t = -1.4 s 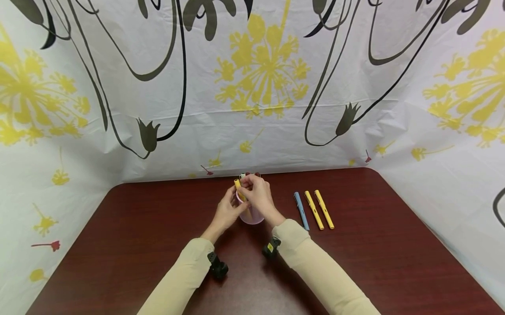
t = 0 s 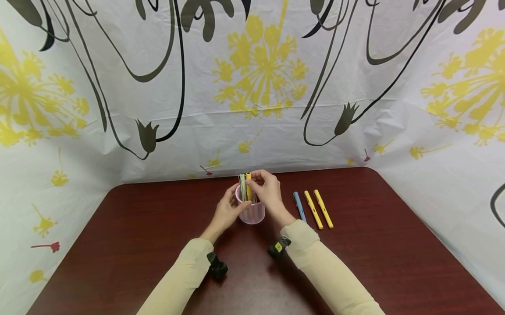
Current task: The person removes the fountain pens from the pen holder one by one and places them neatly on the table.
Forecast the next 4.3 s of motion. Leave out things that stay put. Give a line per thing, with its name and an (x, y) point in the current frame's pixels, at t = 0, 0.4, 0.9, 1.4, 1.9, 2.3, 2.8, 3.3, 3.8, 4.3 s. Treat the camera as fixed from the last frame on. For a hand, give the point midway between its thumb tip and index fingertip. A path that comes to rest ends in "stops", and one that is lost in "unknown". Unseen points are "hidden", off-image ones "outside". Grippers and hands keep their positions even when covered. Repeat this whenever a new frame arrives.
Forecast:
yellow fountain pen: (249, 194) (257, 185) (271, 177) (289, 179) (309, 185) (321, 190) (337, 195) (340, 203) (338, 206) (337, 206)
right hand: (253, 178) (264, 169) (284, 160) (300, 159) (317, 163) (328, 167) (340, 173) (341, 182) (339, 186) (336, 190)

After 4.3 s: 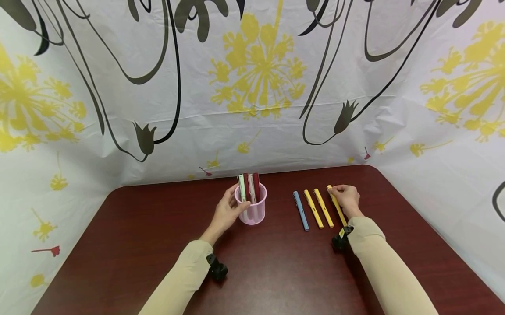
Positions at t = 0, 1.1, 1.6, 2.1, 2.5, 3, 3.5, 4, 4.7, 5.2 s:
right hand: (336, 189) (333, 191) (333, 191) (334, 191) (338, 186) (310, 171) (277, 171) (265, 174) (259, 176) (258, 177)

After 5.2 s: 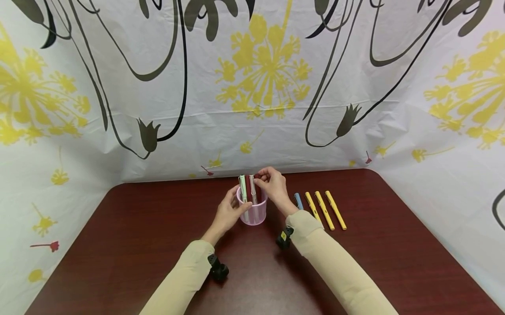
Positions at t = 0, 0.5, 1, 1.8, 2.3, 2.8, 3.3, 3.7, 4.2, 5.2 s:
dark red fountain pen: (258, 192) (258, 193) (258, 193) (260, 191) (263, 183) (275, 175) (295, 175) (311, 180) (331, 187) (352, 202)
right hand: (261, 177) (261, 178) (262, 177) (266, 174) (272, 162) (289, 152) (305, 153) (320, 157) (340, 164) (355, 178)

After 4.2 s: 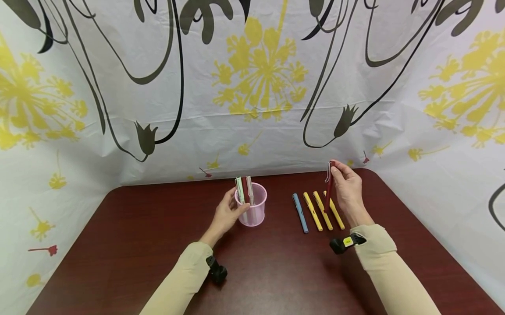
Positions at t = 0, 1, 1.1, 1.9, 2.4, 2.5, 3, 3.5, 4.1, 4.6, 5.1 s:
dark red fountain pen: (328, 187) (350, 202) (350, 203) (349, 207) stops
right hand: (337, 164) (353, 178) (353, 180) (349, 187) (347, 191) stops

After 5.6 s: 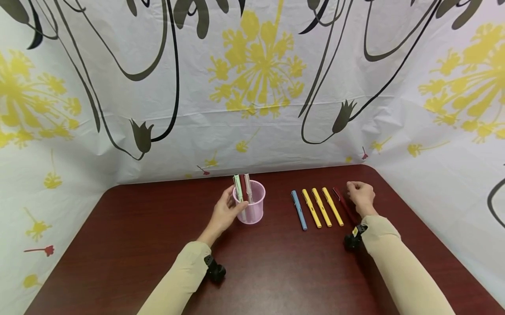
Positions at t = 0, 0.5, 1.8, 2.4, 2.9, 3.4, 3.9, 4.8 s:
pale pink fountain pen: (249, 192) (249, 192) (249, 192) (249, 192) (252, 191) (255, 187) (263, 178) (299, 176)
right hand: (353, 182) (315, 170) (252, 176) (251, 177) (254, 176) (259, 171) (271, 157) (313, 150)

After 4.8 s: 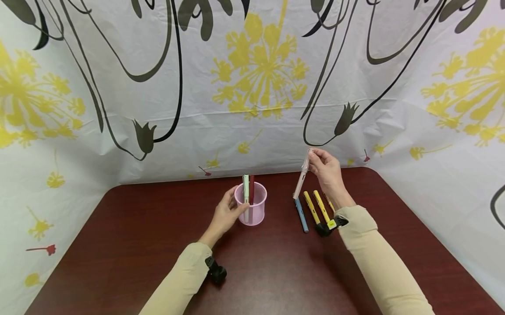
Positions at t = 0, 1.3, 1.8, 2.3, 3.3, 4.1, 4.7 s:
pale pink fountain pen: (301, 178) (360, 199) (362, 204) (363, 207) (360, 206) (360, 206) hidden
right hand: (315, 152) (359, 174) (359, 182) (357, 188) (355, 190) (355, 190) (348, 176)

